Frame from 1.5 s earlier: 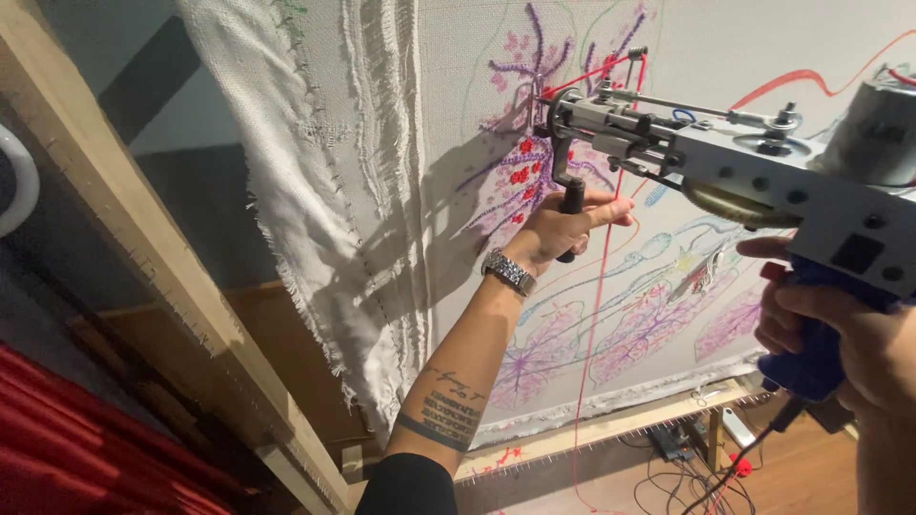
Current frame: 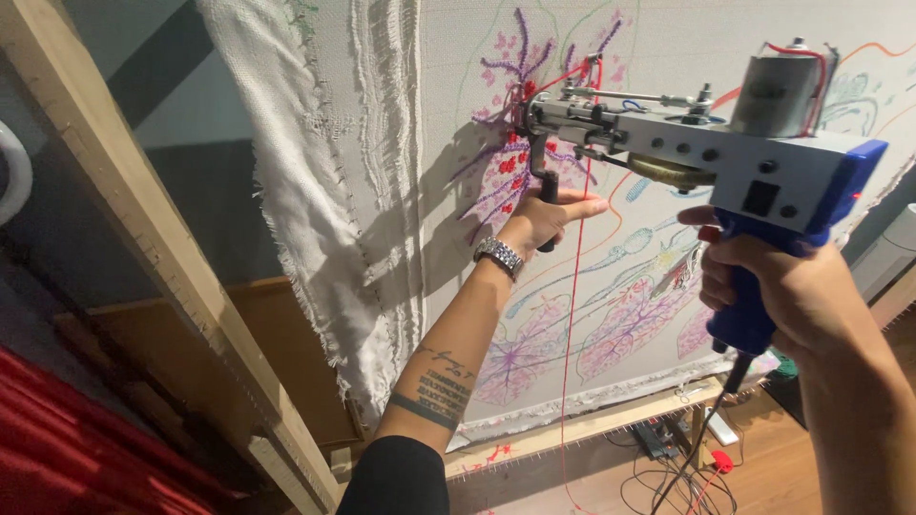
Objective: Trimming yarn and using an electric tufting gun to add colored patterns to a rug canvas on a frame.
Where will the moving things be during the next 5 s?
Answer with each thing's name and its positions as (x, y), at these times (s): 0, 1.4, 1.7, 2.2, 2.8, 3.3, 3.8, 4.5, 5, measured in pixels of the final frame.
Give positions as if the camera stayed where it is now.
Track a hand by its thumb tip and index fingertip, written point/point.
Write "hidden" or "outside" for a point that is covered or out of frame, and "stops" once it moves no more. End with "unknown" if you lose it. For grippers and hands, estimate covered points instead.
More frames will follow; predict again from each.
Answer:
electric tufting gun with blue handle: (716, 164) (722, 168) (754, 170) (737, 192) (704, 178) (658, 172) (671, 168) (743, 184) (749, 186)
left hand: (600, 207)/(595, 207) (597, 188)/(604, 189) (613, 191)/(614, 197) (605, 226)/(596, 232) (589, 216)/(583, 216) (568, 187)/(568, 183) (571, 184)/(573, 178) (607, 207)/(608, 212) (603, 213)/(599, 213)
right hand: (714, 263)/(692, 221) (724, 267)/(702, 224) (764, 277)/(726, 231) (741, 288)/(712, 242) (710, 281)/(687, 233) (647, 257)/(641, 234) (658, 259)/(647, 230) (748, 294)/(712, 249) (756, 296)/(721, 246)

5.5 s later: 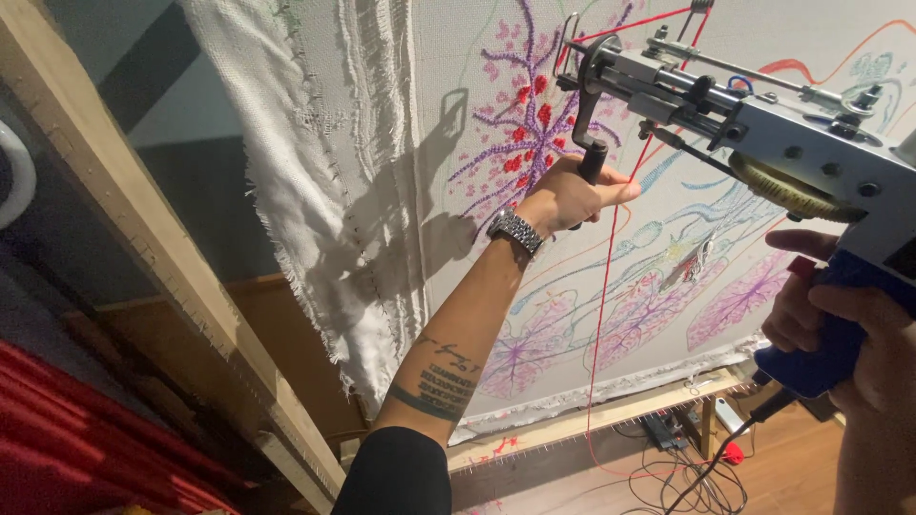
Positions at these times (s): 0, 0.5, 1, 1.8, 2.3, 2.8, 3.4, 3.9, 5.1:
electric tufting gun with blue handle: (816, 172) (771, 181) (747, 171) (675, 166) (689, 161) (760, 190) (822, 196) (817, 235) (815, 268)
left hand: (638, 194)/(628, 196) (618, 219)/(610, 219) (613, 214)/(602, 211) (579, 175)/(574, 175) (582, 170)/(579, 171) (619, 203)/(625, 194) (555, 119)/(533, 118) (504, 94)/(504, 100) (503, 102)/(504, 108)
right hand: (814, 298)/(775, 237) (777, 290)/(745, 237) (754, 278)/(724, 227) (663, 258)/(656, 235) (674, 251)/(660, 226) (759, 300)/(726, 249) (807, 315)/(765, 256) (803, 344)/(763, 290) (807, 371)/(769, 321)

